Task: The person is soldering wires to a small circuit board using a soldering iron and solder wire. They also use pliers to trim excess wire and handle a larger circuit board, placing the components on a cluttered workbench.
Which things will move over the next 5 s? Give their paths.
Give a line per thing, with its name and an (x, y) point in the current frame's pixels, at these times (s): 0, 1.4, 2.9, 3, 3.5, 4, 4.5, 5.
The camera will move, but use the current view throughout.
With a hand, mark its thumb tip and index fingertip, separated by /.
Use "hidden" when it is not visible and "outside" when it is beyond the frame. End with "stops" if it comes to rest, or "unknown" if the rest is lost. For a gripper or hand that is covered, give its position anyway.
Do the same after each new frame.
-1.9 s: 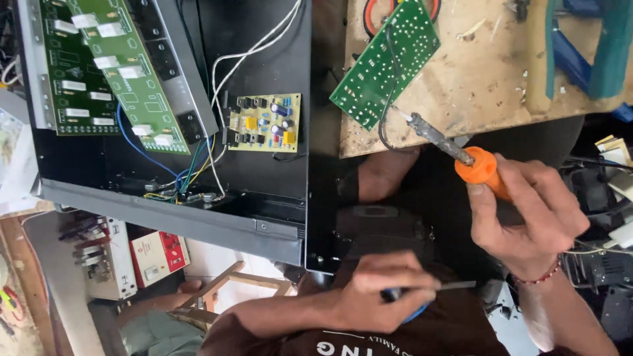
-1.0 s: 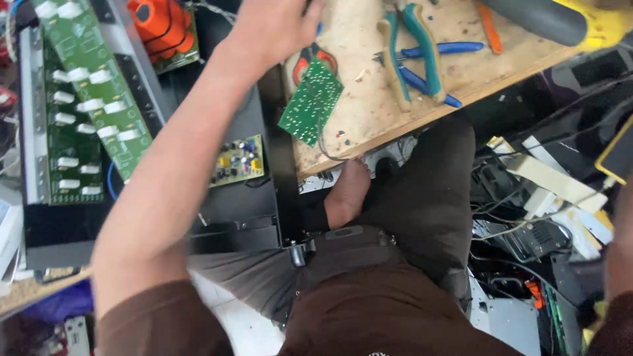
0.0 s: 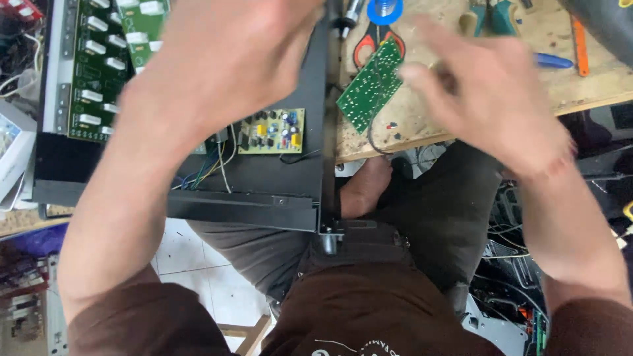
small circuit board with black wire: (371, 87) (308, 139) (187, 40) (182, 37) (175, 49) (188, 56) (199, 63) (210, 74)
teal and tan pliers: (490, 18) (490, 18) hidden (536, 83) (220, 284) (220, 272) (255, 250) (277, 252)
right hand: (413, 66)/(418, 25) (328, 137)/(316, 125) unknown

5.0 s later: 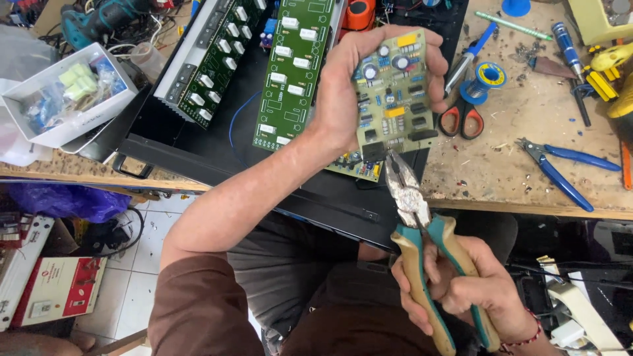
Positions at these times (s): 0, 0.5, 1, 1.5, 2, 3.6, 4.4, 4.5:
small circuit board with black wire: (394, 94) (384, 84) (387, 90) (386, 89) (382, 80) (462, 91) (469, 103) (470, 104)
orange-handled soldering iron: hidden hidden hidden hidden hidden (623, 210) (520, 221) (521, 221)
teal and tan pliers: (428, 240) (423, 245) (431, 232) (431, 233) (499, 237) (520, 132) stops
left hand: (390, 40)/(438, 43) (363, 29)/(421, 33) (366, 33)/(426, 36) (365, 36)/(425, 35) (354, 17)/(413, 22) (453, 22)/(476, 61) (459, 39)/(481, 68) (460, 39)/(480, 68)
right hand: (447, 307)/(444, 281) (459, 313)/(411, 280) (450, 300)/(433, 278) (447, 300)/(440, 278) (498, 280)/(481, 266) (623, 227)/(628, 198) (524, 228)/(542, 217) (522, 229)/(544, 217)

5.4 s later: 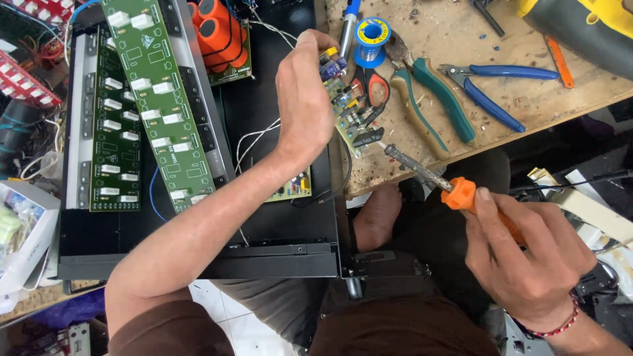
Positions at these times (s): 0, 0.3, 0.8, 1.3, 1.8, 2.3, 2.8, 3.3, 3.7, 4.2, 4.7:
orange-handled soldering iron: (458, 194) (458, 195) (458, 195) (459, 195) (466, 194) (457, 194) (479, 179) (454, 196) (457, 191) (471, 188) (458, 194)
left hand: (305, 46)/(334, 62) (304, 44)/(333, 64) (312, 42)/(334, 68) (312, 40)/(329, 69) (314, 40)/(329, 70) (315, 33)/(329, 71) (303, 27)/(341, 68) (308, 34)/(330, 68) (312, 31)/(329, 70) (304, 31)/(338, 66) (311, 35)/(328, 66)
right hand: (472, 199)/(475, 190) (466, 201)/(477, 192) (481, 196)/(475, 194) (480, 196)/(476, 193) (486, 197)/(487, 195) (482, 194)/(474, 193) (488, 188)/(498, 175) (465, 203)/(474, 190) (466, 200)/(476, 186) (477, 191)/(490, 185) (470, 199)/(478, 192)

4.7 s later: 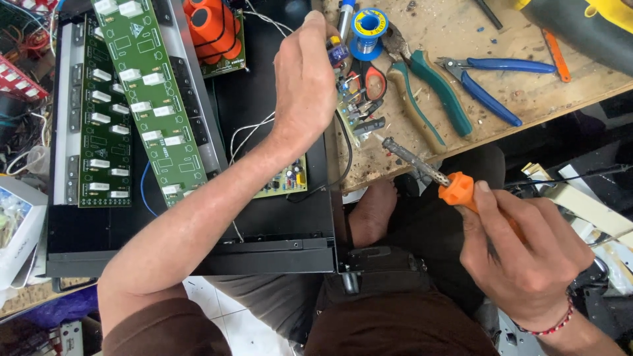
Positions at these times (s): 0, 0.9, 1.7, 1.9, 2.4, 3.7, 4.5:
small circuit board with black wire: (351, 92) (346, 91) (344, 88) (338, 86) (338, 87) (350, 90) (342, 91)
orange-handled soldering iron: (456, 189) (455, 188) (457, 190) (454, 187) (457, 181) (462, 191) (477, 175)
left hand: (309, 23)/(326, 57) (302, 20)/(333, 54) (299, 16)/(337, 52) (293, 11)/(335, 53) (296, 11)/(338, 58) (310, 20)/(321, 55) (312, 30)/(338, 44)
right hand: (468, 193)/(476, 187) (468, 193)/(475, 183) (469, 192)/(477, 187) (463, 189)/(472, 184) (464, 183)/(474, 177) (479, 196)/(482, 182) (480, 190)/(497, 170)

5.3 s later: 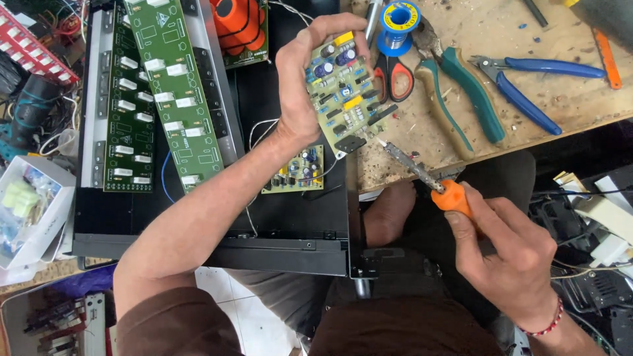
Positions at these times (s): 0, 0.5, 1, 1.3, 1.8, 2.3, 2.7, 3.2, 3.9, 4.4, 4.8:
small circuit board with black wire: (345, 94) (344, 92) (352, 92) (353, 91) (362, 74) (336, 77) (344, 88) stops
orange-handled soldering iron: (449, 196) (449, 201) (437, 200) (431, 204) (442, 206) (488, 216) (443, 199) (427, 197) (420, 199) (424, 203) (424, 206)
left hand: (305, 33)/(364, 29) (302, 35)/(359, 25) (316, 44)/(363, 22) (318, 40)/(365, 22) (326, 33)/outside (297, 28)/(349, 8) (315, 42)/(364, 25) (310, 39)/(357, 23) (306, 38)/(354, 22) (309, 39)/(356, 22) (313, 37)/(358, 25)
right hand: (452, 210)/(464, 187) (455, 221)/(452, 203) (444, 220)/(436, 219) (444, 221)/(431, 235) (454, 222)/(448, 246) (493, 216)/(506, 209) (448, 211)/(458, 191) (428, 213)/(438, 191) (425, 215)/(421, 199) (431, 218)/(421, 222) (438, 221)/(428, 210)

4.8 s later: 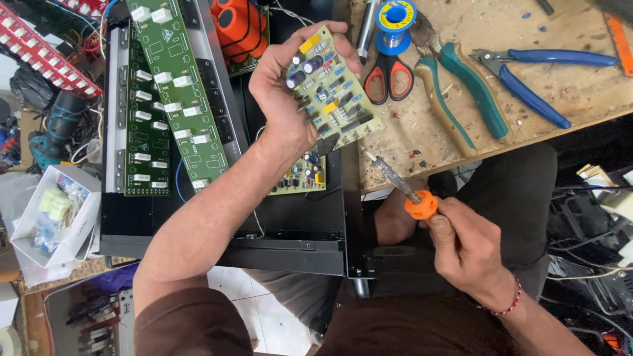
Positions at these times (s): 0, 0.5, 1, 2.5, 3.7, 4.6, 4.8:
orange-handled soldering iron: (421, 205) (414, 203) (416, 202) (424, 196) (417, 204) (405, 199) (402, 204)
left hand: (297, 44)/(341, 29) (301, 46)/(347, 33) (305, 44)/(350, 35) (307, 45)/(354, 33) (299, 43)/(346, 27) stops
right hand: (435, 220)/(427, 209) (430, 214)/(423, 225) (432, 208)/(435, 235) (438, 205)/(433, 219) (435, 214)/(426, 209) (421, 205)/(426, 229) (417, 209)/(425, 231)

